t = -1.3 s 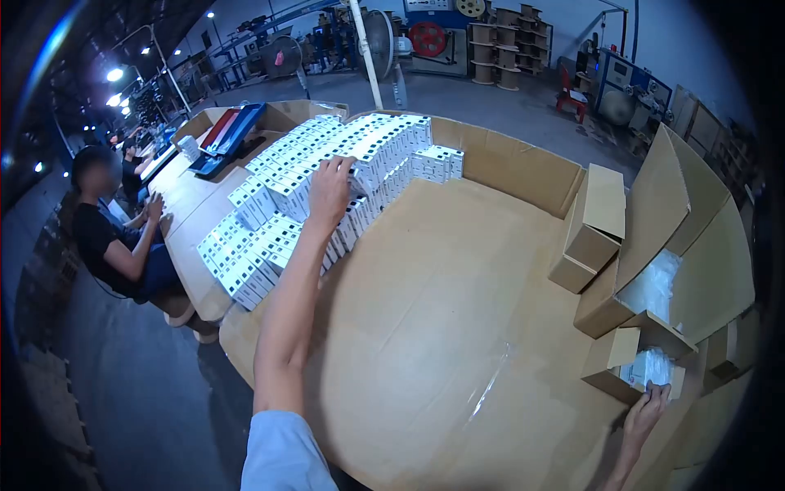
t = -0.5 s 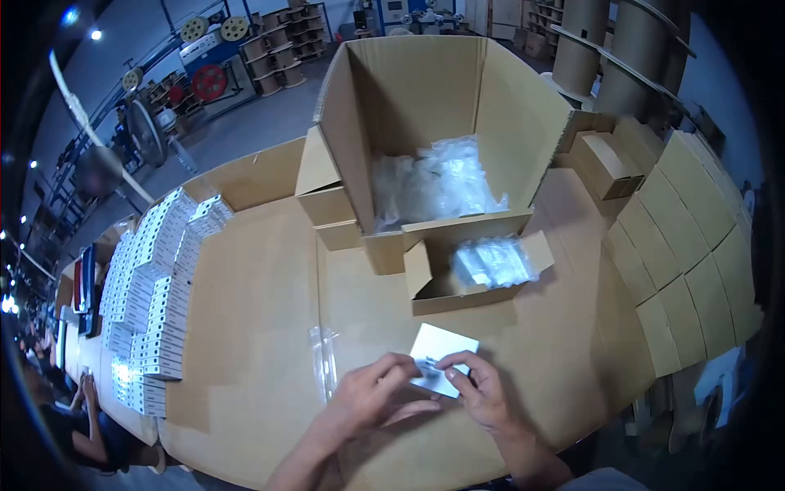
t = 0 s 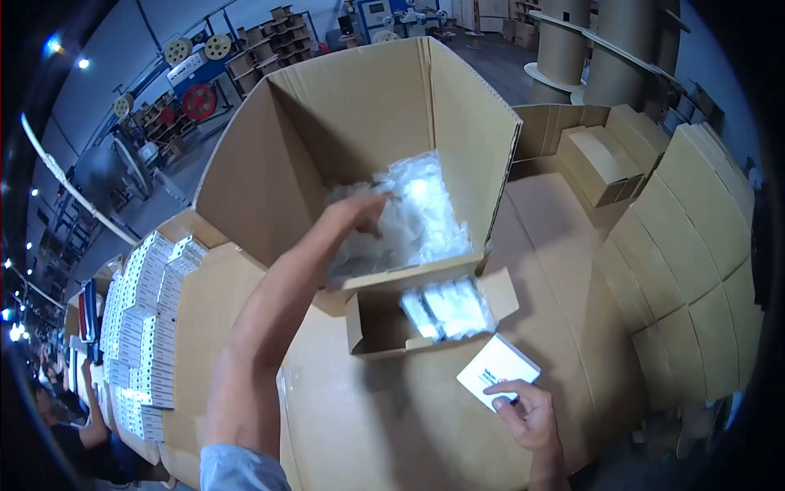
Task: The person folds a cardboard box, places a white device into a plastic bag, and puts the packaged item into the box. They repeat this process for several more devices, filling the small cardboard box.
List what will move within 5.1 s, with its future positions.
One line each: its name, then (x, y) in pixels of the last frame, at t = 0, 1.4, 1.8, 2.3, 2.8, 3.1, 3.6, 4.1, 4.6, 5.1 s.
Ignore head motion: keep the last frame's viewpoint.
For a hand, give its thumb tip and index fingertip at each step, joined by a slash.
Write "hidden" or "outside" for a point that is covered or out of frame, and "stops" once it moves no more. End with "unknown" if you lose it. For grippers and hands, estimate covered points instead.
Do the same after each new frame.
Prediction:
white square device with logo: (498, 372) (437, 183) (431, 162) (430, 360) (449, 460) (446, 463) (446, 463) (433, 476) (436, 470) (448, 462)
clear plastic bag: (374, 218) (373, 215) (361, 206) (368, 406) outside outside (418, 489) outside outside (407, 464)
left hand: (382, 235)/(390, 209) (347, 181)/(342, 176) (300, 168)/(315, 176) (351, 413)/(352, 384) outside outside outside (407, 483)/(393, 477) (359, 475)/(381, 450) (384, 479)/(368, 463)
right hand: (497, 402)/(489, 393) (412, 204)/(423, 209) (405, 195)/(412, 194) (429, 401)/(415, 389) (429, 488)/(437, 476) outside/(439, 481) (428, 490)/(440, 477) outside outside (434, 480)/(430, 472)

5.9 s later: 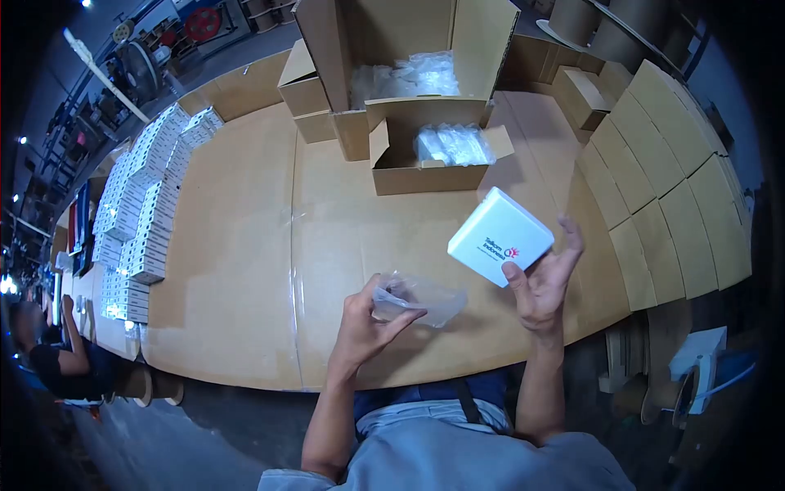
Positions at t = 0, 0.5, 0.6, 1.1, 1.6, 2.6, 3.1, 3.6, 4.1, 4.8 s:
white square device with logo: (499, 238) (435, 261) (442, 259) (400, 264) (395, 259) (374, 252) (380, 263) (389, 281) (398, 296) (399, 313)
clear plastic bag: (420, 301) (421, 304) (422, 305) (415, 306) (406, 309) (397, 318) (391, 318) (390, 309) (394, 319) (396, 318)
left hand: (420, 313)/(406, 292) (422, 312)/(408, 287) (422, 313)/(407, 289) (417, 314)/(403, 285) (410, 313)/(395, 284) (359, 279)/(371, 265) (347, 276)/(365, 257) (348, 274)/(359, 245) (357, 284)/(365, 257) (366, 299)/(361, 290)
right hand: (506, 265)/(538, 222) (469, 281)/(457, 273) (474, 280)/(459, 273) (478, 266)/(420, 274) (467, 261)/(410, 267) (414, 295)/(418, 281) (420, 301)/(423, 292) (432, 298)/(435, 286) (441, 283)/(441, 276) (441, 292)/(441, 287)

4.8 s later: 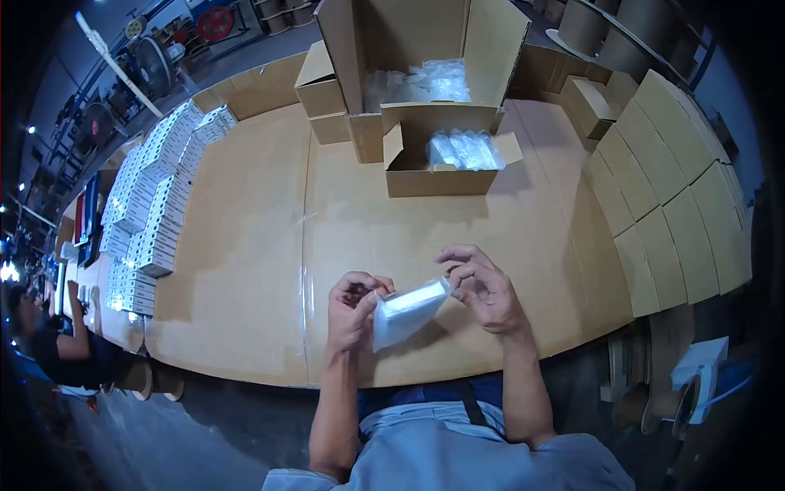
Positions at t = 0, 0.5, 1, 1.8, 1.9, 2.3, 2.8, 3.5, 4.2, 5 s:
white square device with logo: (410, 309) (414, 294) (418, 290) (413, 291) (414, 292) (421, 294) (445, 167) (428, 142) (434, 150) (438, 151)
clear plastic bag: (407, 314) (413, 296) (416, 290) (412, 294) (414, 295) (419, 297) (444, 166) (428, 140) (434, 149) (438, 150)
white square device with logo: hidden hidden hidden hidden hidden hidden hidden hidden (149, 193) (161, 170)
left hand: (378, 295)/(373, 286) (369, 274)/(360, 263) (397, 284)/(402, 275) (369, 270)/(379, 281) (368, 271)/(376, 284) (416, 301)/(414, 285) (312, 270)/(307, 251) (215, 268)/(216, 259) (152, 200)/(144, 192) (161, 188)/(153, 178)
right hand: (451, 290)/(452, 285) (428, 308)/(431, 262) (434, 297)/(435, 290) (434, 302)/(431, 277) (437, 303)/(436, 281) (443, 299)/(443, 274) (463, 200)/(477, 200) (440, 163)/(444, 152) (449, 158)/(453, 154) (424, 183)/(434, 145)

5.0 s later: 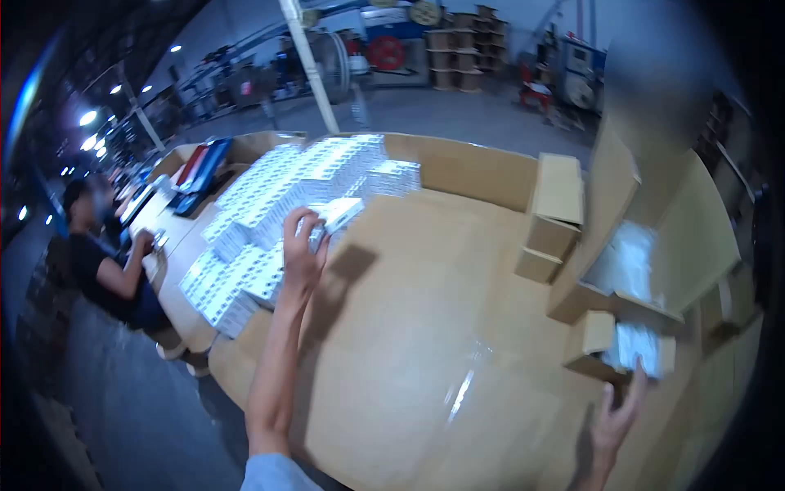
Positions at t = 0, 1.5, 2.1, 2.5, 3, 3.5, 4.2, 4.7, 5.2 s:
white square device with logo: (336, 217) (681, 388) (605, 458) (595, 457) (601, 449) (581, 465) (593, 465) (586, 470) (603, 456)
clear plastic bag: hidden (678, 262) (568, 480) outside (559, 478) (553, 471) (571, 481) (557, 489) (572, 461)
left hand: (325, 237)/(321, 223) (675, 246)/(674, 237) (559, 454)/(552, 449) (557, 483)/(559, 469) (558, 463)/(558, 462) (548, 443)/(528, 461) (572, 472)/(573, 473) (579, 456)/(571, 449) (568, 474)/(560, 466)
right hand: (613, 388)/(639, 358) (666, 413)/(671, 397) (590, 473)/(587, 476) (574, 482)/(579, 473) (598, 459)/(585, 462) (558, 487)/(563, 479) (569, 485)/(578, 480) (569, 489)/(567, 486) (593, 471)/(577, 474)

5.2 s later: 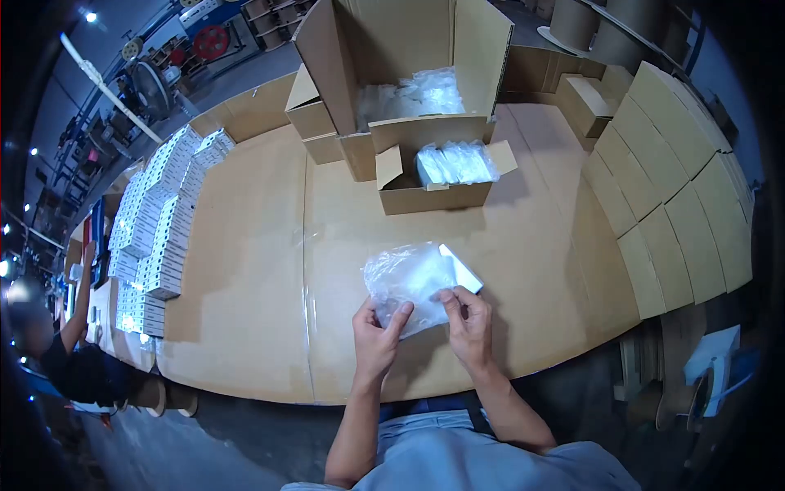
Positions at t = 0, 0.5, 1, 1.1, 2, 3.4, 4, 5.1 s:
white square device with logo: (451, 273) (456, 275) (465, 257) (440, 265) (391, 294) (409, 300) (409, 304) (407, 313)
clear plastic bag: (407, 287) (405, 302) (424, 329) (421, 330) (421, 332) (406, 300) (402, 303) (405, 311)
left hand: (409, 301)/(397, 296) (421, 314)/(402, 292) (431, 334)/(409, 310) (430, 334)/(407, 309) (424, 332)/(399, 295) (369, 296)/(369, 292) (392, 306)/(378, 281) (369, 297)/(388, 296)
right hand: (443, 291)/(436, 301) (454, 303)/(444, 299) (476, 278)/(501, 248) (466, 281)/(466, 273) (461, 283)/(411, 291) (445, 296)/(447, 285) (425, 310)/(428, 286) (423, 323)/(414, 301)

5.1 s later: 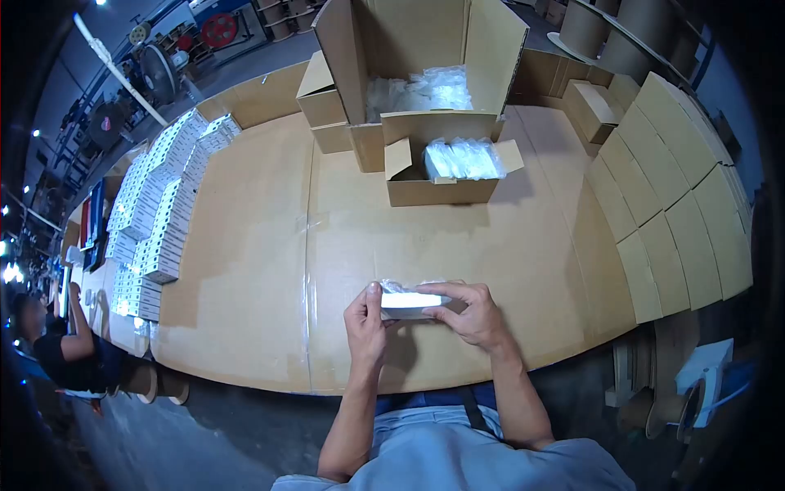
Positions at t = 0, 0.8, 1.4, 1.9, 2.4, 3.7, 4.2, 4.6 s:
white square device with logo: (411, 303) (454, 275) (460, 247) (482, 217) (423, 146) (428, 167) stops
clear plastic bag: (410, 301) (452, 272) (457, 244) (482, 213) (422, 143) (428, 166) stops
white square device with logo: hidden hidden hidden hidden hidden (163, 173) (293, 211) (451, 229)
left hand: (374, 285)/(392, 286) (418, 198)/(420, 176) (385, 196)/(371, 174) (432, 199)/(431, 178) (395, 230)/(404, 204) (160, 176)/(157, 164) (290, 242)/(285, 232) (406, 109)/(406, 101)
right hand: (427, 313)/(420, 291) (478, 287)/(482, 276) (480, 265)/(488, 258) (504, 240)/(512, 235) (434, 167)/(437, 151) (435, 186)/(451, 161) (325, 240)/(319, 215) (452, 239)/(444, 237)

